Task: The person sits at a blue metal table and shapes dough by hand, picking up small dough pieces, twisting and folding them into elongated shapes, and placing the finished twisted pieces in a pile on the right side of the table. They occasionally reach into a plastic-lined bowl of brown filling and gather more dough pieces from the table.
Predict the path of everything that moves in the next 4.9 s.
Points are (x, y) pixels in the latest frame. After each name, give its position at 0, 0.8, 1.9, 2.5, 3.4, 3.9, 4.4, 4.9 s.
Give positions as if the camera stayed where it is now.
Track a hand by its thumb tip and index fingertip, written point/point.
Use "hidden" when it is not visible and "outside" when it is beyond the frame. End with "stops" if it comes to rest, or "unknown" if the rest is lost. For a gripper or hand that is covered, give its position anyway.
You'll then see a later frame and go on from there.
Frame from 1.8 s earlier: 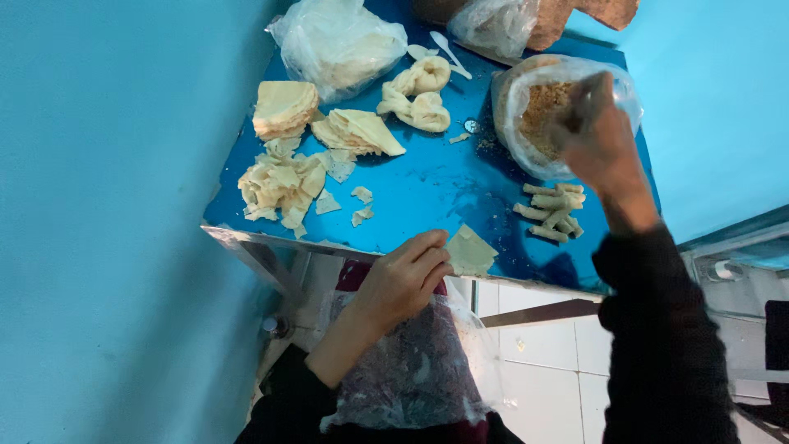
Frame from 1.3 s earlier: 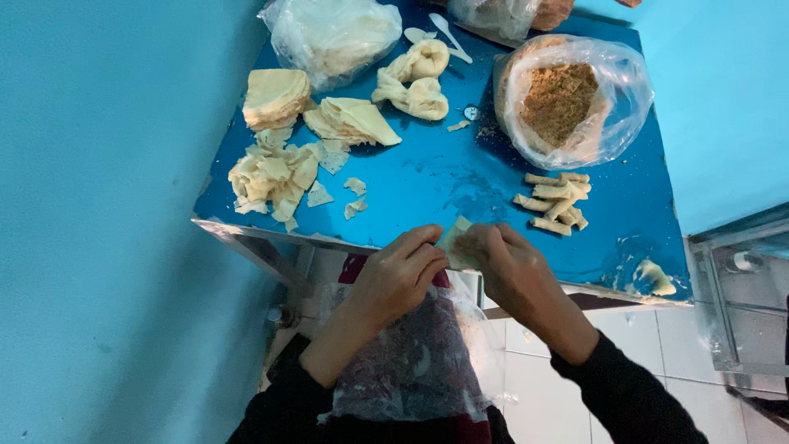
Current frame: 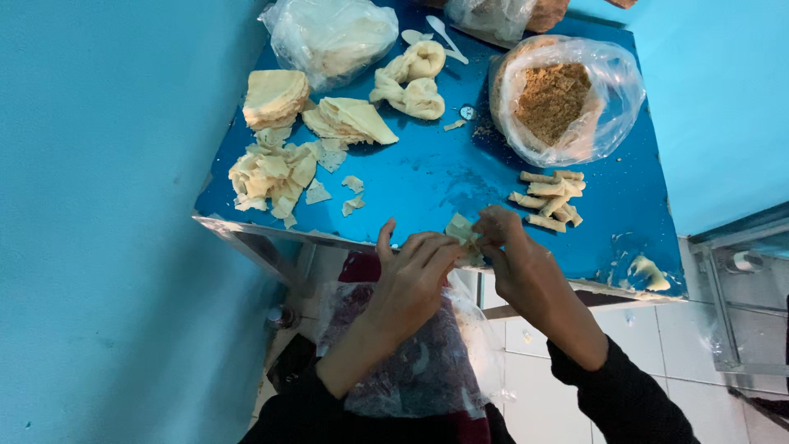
thin pale dough wrapper: (464, 237) (460, 232) (460, 229) (462, 241) (566, 214) (562, 211) hidden hidden
small stack of dough wrappers: hidden hidden hidden hidden hidden hidden (366, 89) (427, 190)
left hand: (450, 264)/(459, 253) (452, 242)/(456, 241) (440, 241)/(445, 232) (438, 261)/(440, 249) (367, 190)/(356, 164) (351, 122)/(360, 103) (349, 70)/(349, 73) (415, 170)/(398, 152)
right hand: (484, 251)/(488, 216) (469, 242)/(460, 198) (477, 241)/(471, 202) (487, 261)/(478, 235) (572, 220)/(601, 188) (594, 200)/(614, 167) (443, 145)/(451, 99) (442, 191)/(452, 148)

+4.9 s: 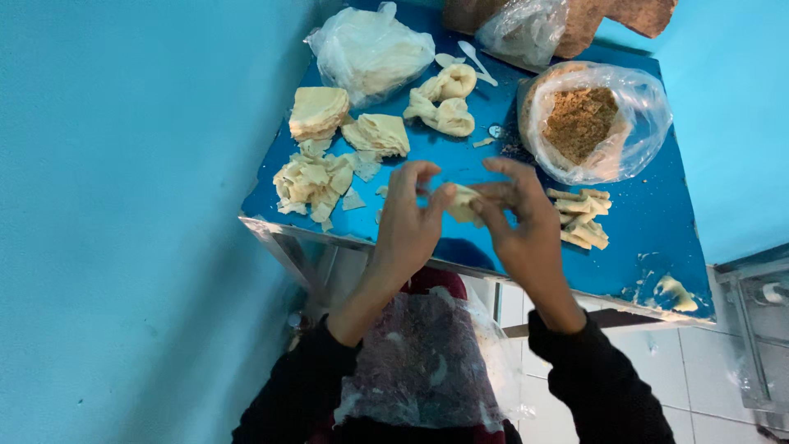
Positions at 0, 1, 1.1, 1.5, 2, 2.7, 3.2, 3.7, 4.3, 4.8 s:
small stack of dough wrappers: (462, 203) (408, 212) (394, 204) stops
thin pale dough wrapper: hidden (515, 241) (513, 233) (503, 247) (496, 252) stops
left hand: (449, 185)/(433, 167) (402, 176)/(408, 168) (400, 173)/(407, 162) (484, 286)/(491, 254) (458, 281)/(479, 272) (464, 279)/(479, 270) (464, 278)/(479, 270) (471, 275)/(478, 269) (470, 264)/(458, 248) (462, 255)/(456, 249)
right hand: (474, 206)/(486, 165) (525, 231)/(538, 203) (534, 223)/(552, 195) (534, 267)/(540, 233) (711, 361)/(676, 311) (543, 265)/(498, 237) (535, 283)/(493, 256) (592, 121)/(587, 103) (571, 120)/(585, 87) (478, 255)/(490, 244)

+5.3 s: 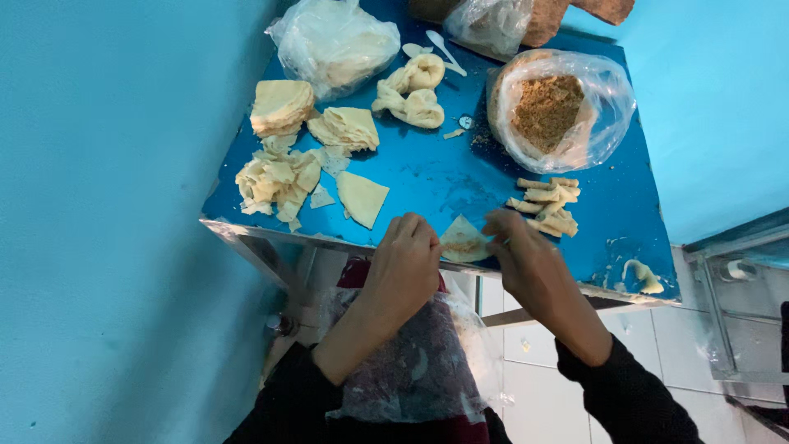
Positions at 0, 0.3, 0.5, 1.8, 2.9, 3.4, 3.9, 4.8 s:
small stack of dough wrappers: (361, 197) (361, 197) (361, 197) (361, 197) (361, 197) (361, 197) (360, 199) (417, 196)
thin pale dough wrapper: (464, 242) (467, 241) (468, 241) (460, 234) (467, 239) (523, 219) hidden hidden
left hand: (440, 249)/(432, 245) (451, 249)/(444, 245) (447, 258)/(455, 244) (449, 237)/(451, 239) (457, 263)/(450, 232) (364, 205)/(353, 198) (325, 185)/(334, 169) (416, 207)/(415, 178)
right hand: (492, 247)/(491, 221) (499, 247)/(492, 221) (499, 252)/(490, 219) (474, 237)/(471, 200) (488, 260)/(479, 226) (508, 225)/(517, 204) (473, 216)/(476, 183) (431, 211)/(444, 176)

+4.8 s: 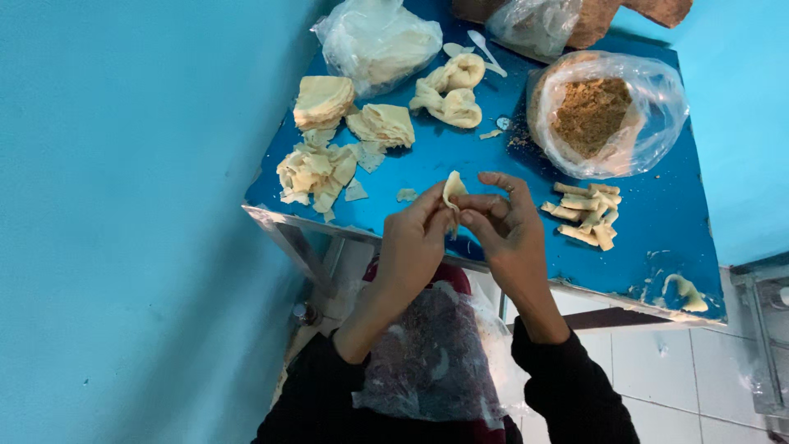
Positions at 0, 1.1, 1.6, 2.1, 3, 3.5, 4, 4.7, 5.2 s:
small stack of dough wrappers: (454, 197) (455, 208) (459, 206) (413, 202) (388, 192) stops
thin pale dough wrapper: hidden hidden hidden (515, 224) (498, 252) stops
left hand: (450, 208)/(452, 179) (445, 205)/(442, 182) (461, 219)/(454, 194) (402, 193)/(397, 177) (474, 284)/(474, 273) (467, 274)/(476, 268) (472, 274)/(475, 266) stops
right hand: (466, 213)/(482, 179) (471, 218)/(488, 186) (475, 221)/(495, 192) (543, 219)/(547, 199) (718, 355)/(684, 301) (603, 296)/(569, 262) (548, 251)/(527, 227) (571, 127)/(578, 85) (595, 100)/(608, 75)

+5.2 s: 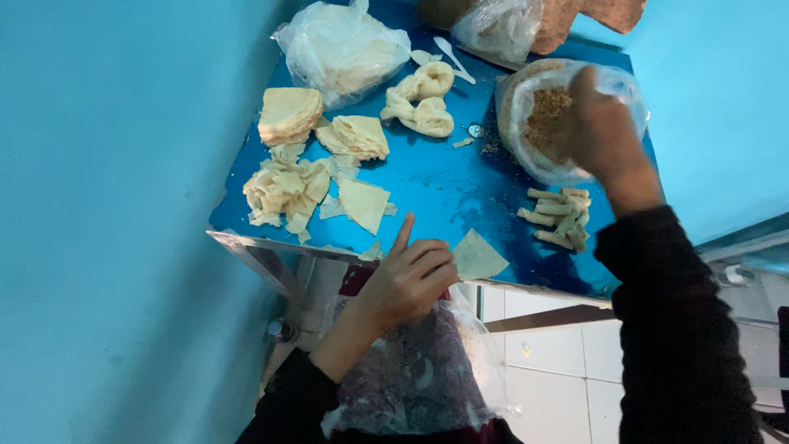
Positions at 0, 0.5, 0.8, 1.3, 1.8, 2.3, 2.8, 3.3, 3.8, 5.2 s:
small stack of dough wrappers: (364, 203) (364, 203) (364, 203) (364, 203) (364, 203) (364, 203) (364, 203) (364, 203) (364, 203) (429, 214)
left hand: (453, 278)/(451, 275) (449, 278)/(442, 277) (444, 277)/(443, 281) (449, 278)/(458, 269) (459, 282)/(468, 266) (458, 275)/(466, 266) (457, 268)/(463, 262) (461, 245)/(455, 243) (450, 269)/(449, 273) (427, 229)/(426, 224)
right hand: (558, 106)/(570, 83) (466, 269)/(473, 256) (498, 268)/(500, 244) (505, 266)/(502, 231) (512, 263)/(502, 223) (490, 283)/(493, 240) (490, 262)/(479, 225) (487, 244)/(480, 209) (489, 267)/(492, 230) (444, 230)/(469, 188)

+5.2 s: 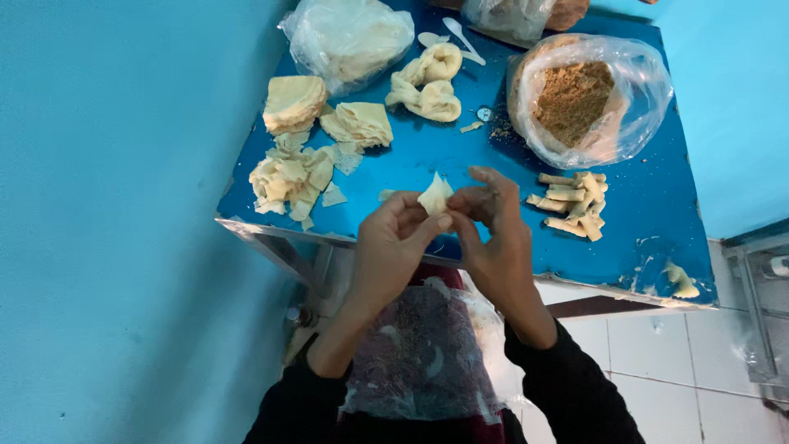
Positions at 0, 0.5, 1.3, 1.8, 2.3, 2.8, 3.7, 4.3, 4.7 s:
small stack of dough wrappers: (435, 200) (460, 222) (348, 169) (370, 190) stops
small dough wrapper scrap: (346, 157) (346, 157) (346, 157) (346, 157) (346, 157) (346, 157) (346, 157) (378, 156) (448, 210)
left hand: (433, 215)/(433, 210) (447, 222)/(466, 225) (348, 169)/(348, 163) (458, 258)/(461, 238) (465, 271)/(475, 249) (463, 271)/(476, 249) (321, 145)/(323, 139) (368, 140)/(365, 139) (430, 192)/(433, 192)
right hand: (451, 216)/(475, 171) (470, 231)/(490, 191) (516, 237)/(507, 205) (714, 361)/(701, 311) (549, 244)/(495, 218) (518, 229)/(474, 211) (561, 216)/(534, 199) (437, 200)/(450, 141) (469, 195)/(474, 160)

